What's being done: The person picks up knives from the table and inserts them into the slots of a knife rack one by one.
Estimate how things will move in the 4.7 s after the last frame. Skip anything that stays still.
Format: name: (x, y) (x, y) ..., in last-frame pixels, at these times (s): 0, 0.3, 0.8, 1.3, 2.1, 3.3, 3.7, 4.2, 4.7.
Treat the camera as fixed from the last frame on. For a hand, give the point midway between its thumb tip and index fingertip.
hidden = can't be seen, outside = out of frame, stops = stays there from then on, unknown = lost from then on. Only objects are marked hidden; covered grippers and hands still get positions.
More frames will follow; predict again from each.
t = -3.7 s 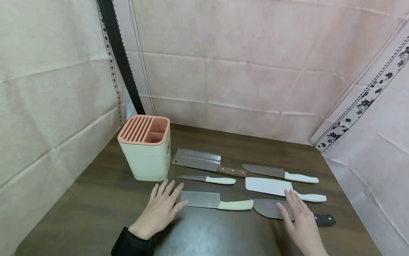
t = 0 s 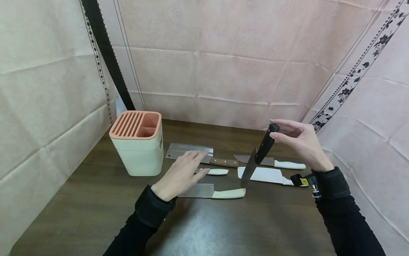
black-handled knife: (257, 158) (251, 157) (243, 156) (235, 156) (226, 157) (217, 153) (209, 148) (201, 136) (195, 125)
left hand: (207, 161) (207, 161) (209, 158) (212, 157) (215, 157) (221, 147) (215, 138) (205, 121) (198, 108)
right hand: (272, 129) (265, 128) (256, 126) (246, 124) (235, 125) (224, 125) (232, 124) (239, 132) (241, 136)

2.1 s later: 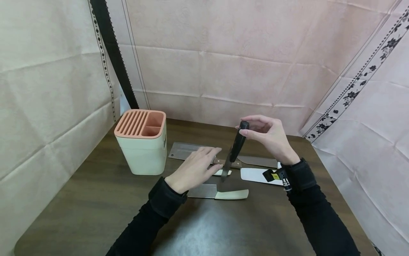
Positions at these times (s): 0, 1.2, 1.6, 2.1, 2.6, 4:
black-handled knife: (232, 158) (223, 154) (215, 149) (207, 137) (201, 125) (174, 90)
left hand: (220, 157) (226, 148) (220, 139) (211, 122) (204, 109) (175, 68)
right hand: (241, 126) (230, 126) (238, 125) (244, 133) (247, 137) (245, 142)

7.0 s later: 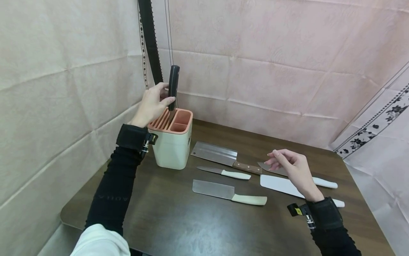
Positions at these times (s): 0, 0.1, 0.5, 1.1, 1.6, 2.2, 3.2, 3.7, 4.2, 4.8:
black-handled knife: (171, 108) (171, 111) (172, 114) (172, 117) (174, 116) stops
all-white broad knife: (293, 188) (293, 188) (293, 188) (293, 188) (293, 188) (293, 188) (303, 189) (306, 188) (312, 178) (299, 163)
left hand: (171, 92) (171, 94) (171, 100) (172, 104) (174, 104) (172, 101) (168, 103) (170, 103) (174, 103) (192, 112)

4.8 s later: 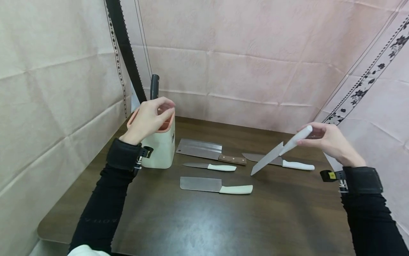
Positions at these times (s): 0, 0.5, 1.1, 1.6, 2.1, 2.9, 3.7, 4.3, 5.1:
all-white broad knife: (279, 151) (269, 145) (263, 140) (261, 140) (256, 141) (247, 140) (237, 138) (231, 139) (226, 138)
left hand: (172, 109) (193, 121) (207, 127) (210, 128) (214, 130) (219, 130) unknown
right hand: (297, 138) (282, 128) (275, 119) (270, 119) (264, 119) (253, 118) (243, 116) (238, 116) (232, 115)

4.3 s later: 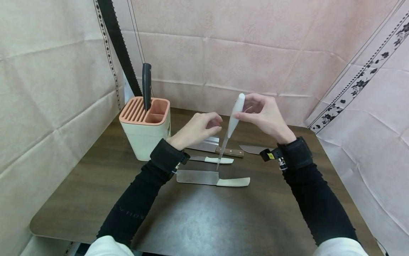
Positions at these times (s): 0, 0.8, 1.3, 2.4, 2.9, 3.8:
all-white broad knife: (228, 137) (223, 135) (216, 132) (197, 101) (190, 88) (178, 71)
left hand: (220, 126) (228, 122) (222, 119) (201, 84) (193, 70) (181, 49)
right hand: (235, 109) (229, 108) (230, 111) (240, 126) (240, 127) (237, 129)

